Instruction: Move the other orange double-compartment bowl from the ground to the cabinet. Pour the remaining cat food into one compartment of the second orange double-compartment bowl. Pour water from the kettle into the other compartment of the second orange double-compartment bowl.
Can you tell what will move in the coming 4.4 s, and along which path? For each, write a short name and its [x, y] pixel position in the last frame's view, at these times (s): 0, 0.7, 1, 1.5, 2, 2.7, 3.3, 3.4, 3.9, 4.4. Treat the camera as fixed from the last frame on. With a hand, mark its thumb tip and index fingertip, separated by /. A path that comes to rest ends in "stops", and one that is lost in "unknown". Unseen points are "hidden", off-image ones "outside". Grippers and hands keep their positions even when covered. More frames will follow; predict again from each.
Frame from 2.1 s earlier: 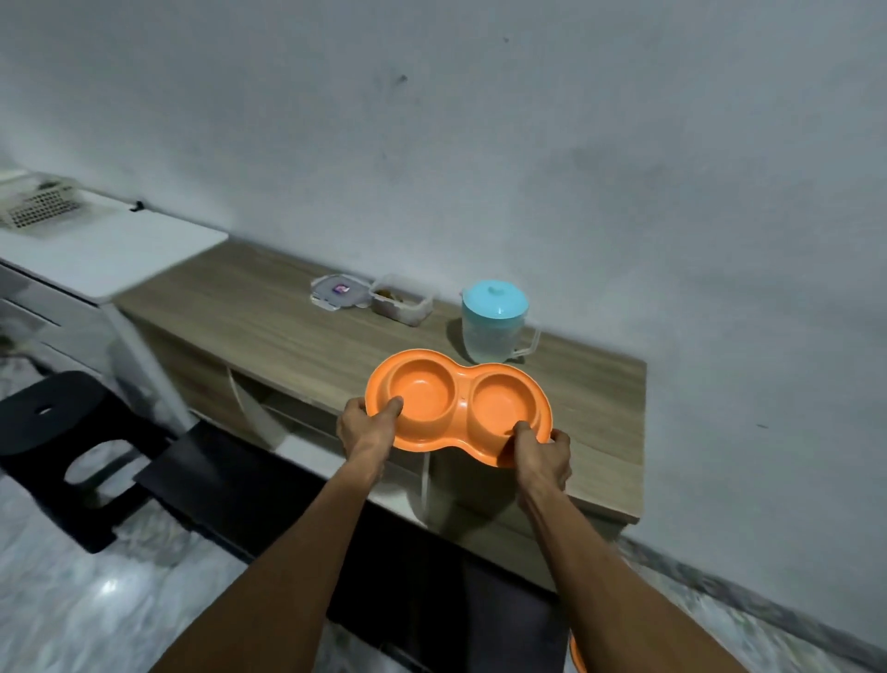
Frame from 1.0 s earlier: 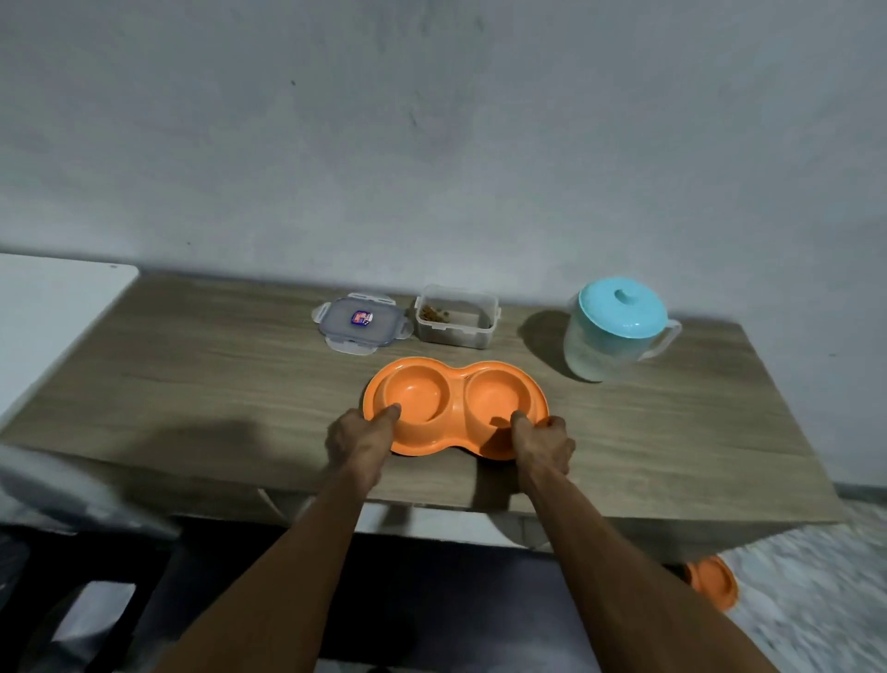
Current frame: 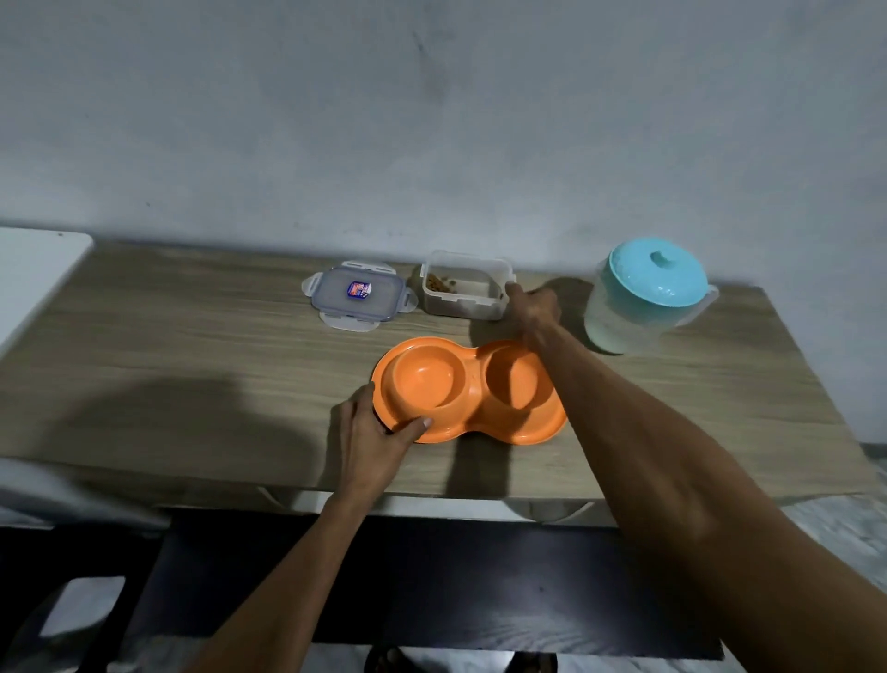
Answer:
orange double pet bowl: [471, 390] [471, 391] [470, 395] [464, 401] [462, 405] [463, 407] [471, 393] [470, 391] [468, 390] [475, 391]
clear plastic food container: [466, 287] [481, 287] [476, 321] [441, 347] [431, 359] [429, 361] [471, 290] [470, 293] stops
brown dry cat food: [441, 283] [463, 302] [469, 334] [426, 383] stops
right hand: [510, 281]/[521, 301] [511, 301]/[527, 303] [506, 341]/[526, 341] [463, 395]/[473, 379] [464, 402]/[470, 388] [468, 402]/[469, 389] [502, 294]/[517, 299] [500, 295]/[514, 303] [509, 303]/[518, 312] [592, 327]/[581, 334]

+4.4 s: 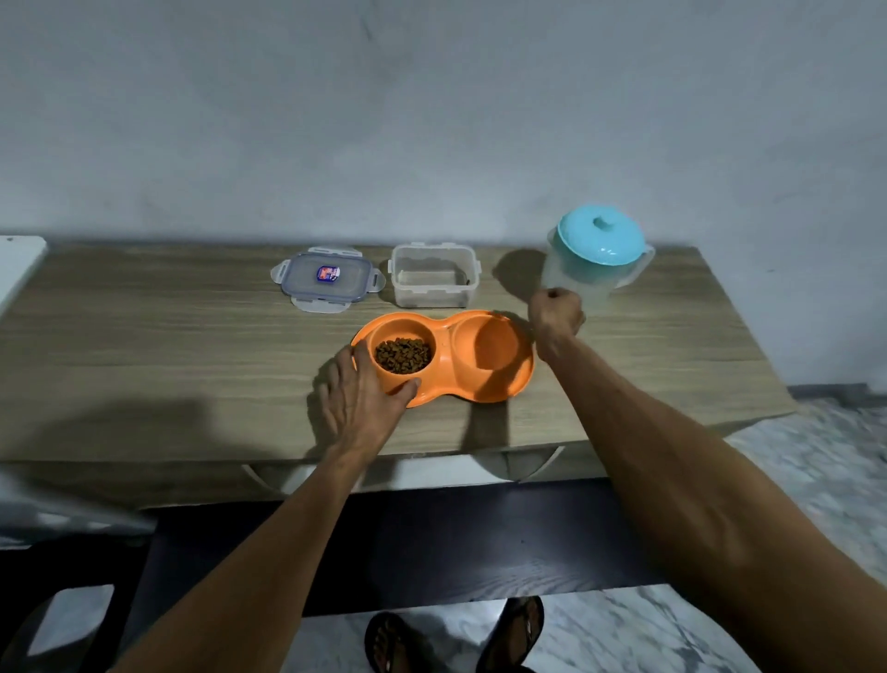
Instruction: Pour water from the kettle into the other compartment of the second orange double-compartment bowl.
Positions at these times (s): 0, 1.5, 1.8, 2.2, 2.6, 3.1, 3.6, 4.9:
water pitcher with blue lid: [593, 254] [581, 287] [569, 295] [560, 297] [562, 294] [565, 292] stops
left hand: [417, 383]/[363, 345] [497, 381]/[445, 327] stops
right hand: [545, 291]/[536, 298] [630, 262]/[641, 272] [622, 256]/[628, 271] [605, 248]/[615, 269] [604, 249]/[618, 267] [610, 246]/[620, 265] stops

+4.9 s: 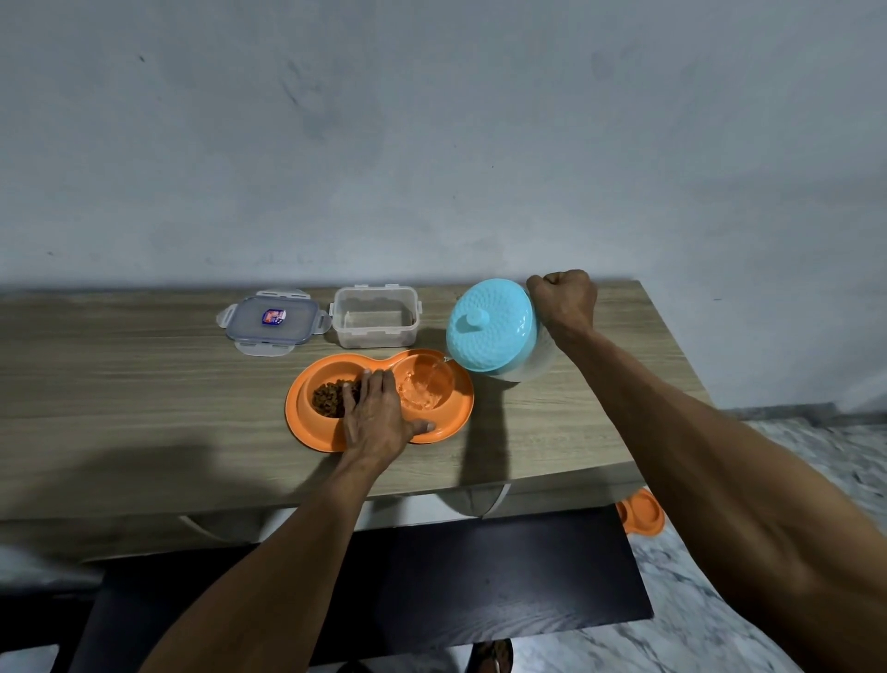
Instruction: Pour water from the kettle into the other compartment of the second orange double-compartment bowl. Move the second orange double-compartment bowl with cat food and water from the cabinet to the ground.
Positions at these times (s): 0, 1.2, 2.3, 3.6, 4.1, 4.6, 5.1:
orange double pet bowl: [380, 397] [380, 399] [382, 400] [420, 408] [553, 438] [740, 484] [811, 467]
water pitcher with blue lid: [498, 329] [504, 315] [492, 312] stops
brown dry cat food: [328, 400] [328, 400] [328, 400] [375, 415] [555, 462] [797, 516] [872, 469]
left hand: [434, 420]/[387, 367] [434, 419]/[387, 367] [429, 405]/[375, 360] [351, 410]/[331, 432] [527, 453]/[498, 465] [759, 498]/[706, 496] [850, 457]/[801, 464]
right hand: [536, 285]/[543, 304] [538, 295]/[552, 299] [578, 317]/[550, 326] [483, 408]/[500, 418] [686, 478]/[692, 484] outside outside

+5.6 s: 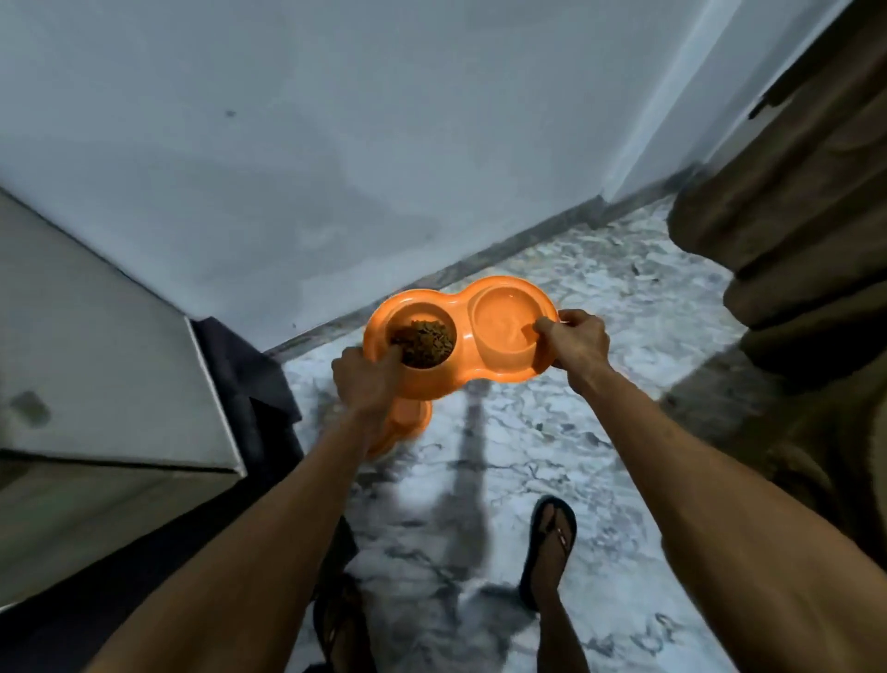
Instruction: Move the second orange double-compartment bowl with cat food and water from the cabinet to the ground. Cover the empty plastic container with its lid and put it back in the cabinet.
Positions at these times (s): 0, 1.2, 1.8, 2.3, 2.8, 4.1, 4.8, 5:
orange double pet bowl: [462, 334] [479, 380] [469, 388] stops
brown dry cat food: [423, 343] [462, 389] stops
left hand: [397, 339]/[379, 358] [452, 394]/[448, 403] [446, 376]/[449, 396] [329, 336]/[339, 375] outside unknown
right hand: [534, 322]/[549, 316] [507, 370]/[509, 368] [500, 347]/[505, 345] [434, 291]/[430, 297] outside outside outside outside

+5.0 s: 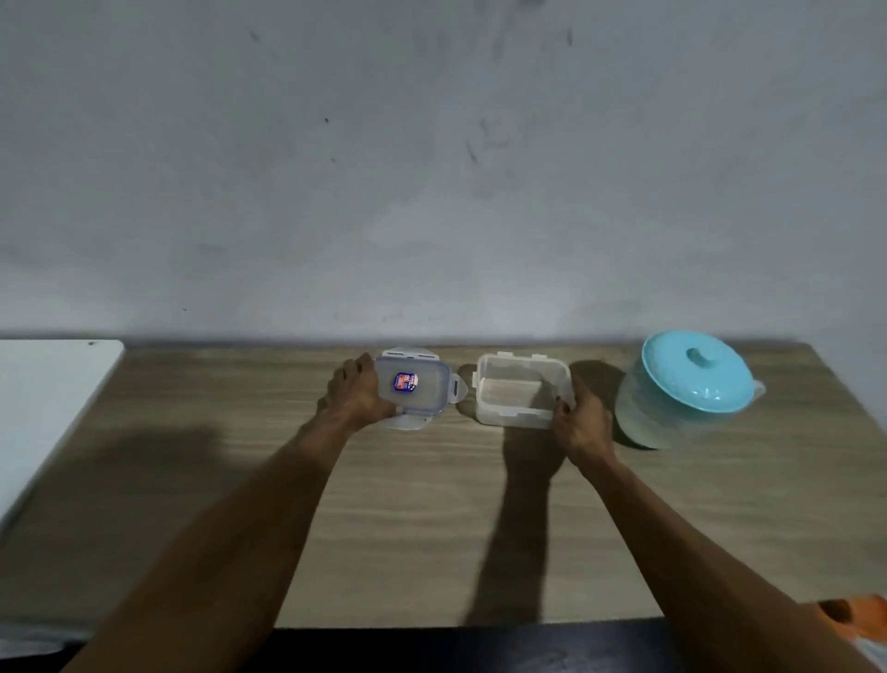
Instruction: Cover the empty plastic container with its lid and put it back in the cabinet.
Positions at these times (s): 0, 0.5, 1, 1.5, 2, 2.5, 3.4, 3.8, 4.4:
clear plastic food container: [521, 390] [521, 401] [524, 405] [523, 411] [523, 408] [511, 413] [514, 411] [519, 408] [519, 406]
plastic snap lid with sticker: [407, 384] [410, 395] [459, 352] [513, 391] [517, 389] [508, 392] [510, 392] [517, 391] [517, 389]
left hand: [406, 416]/[367, 366] [387, 395]/[370, 398] [415, 339]/[414, 345] [478, 366]/[479, 368] [485, 368]/[475, 364] [504, 395]/[464, 380] [494, 398]/[467, 379] [497, 395]/[469, 381] [496, 398]/[460, 394]
right hand: [555, 403]/[561, 381] [561, 414]/[564, 392] [563, 414]/[561, 392] [583, 398]/[567, 389] [575, 394]/[570, 379] [520, 441]/[507, 355] [525, 438]/[501, 351] [518, 414]/[556, 361] [537, 398]/[551, 389]

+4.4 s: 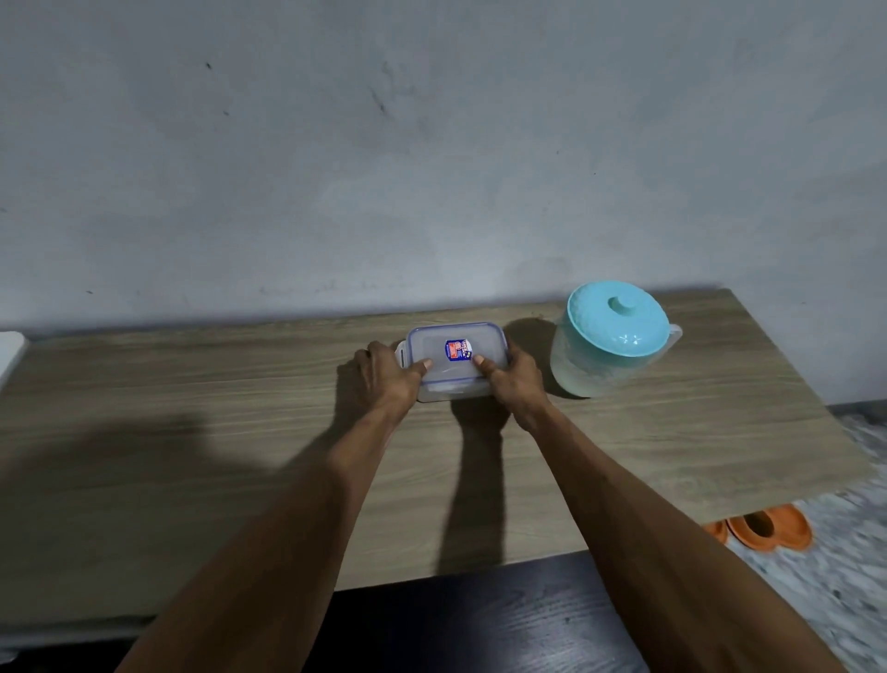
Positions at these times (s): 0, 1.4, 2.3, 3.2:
clear plastic food container: [456, 368] [432, 601] [362, 593] [349, 525]
plastic snap lid with sticker: [456, 351] [429, 580] [360, 581] [346, 516]
left hand: [431, 361]/[396, 360] [357, 623]/[369, 628] [330, 617]/[309, 592] [321, 551]/[311, 544]
right hand: [473, 358]/[489, 349] [470, 593]/[481, 557] [380, 591]/[390, 573] [372, 522]/[386, 502]

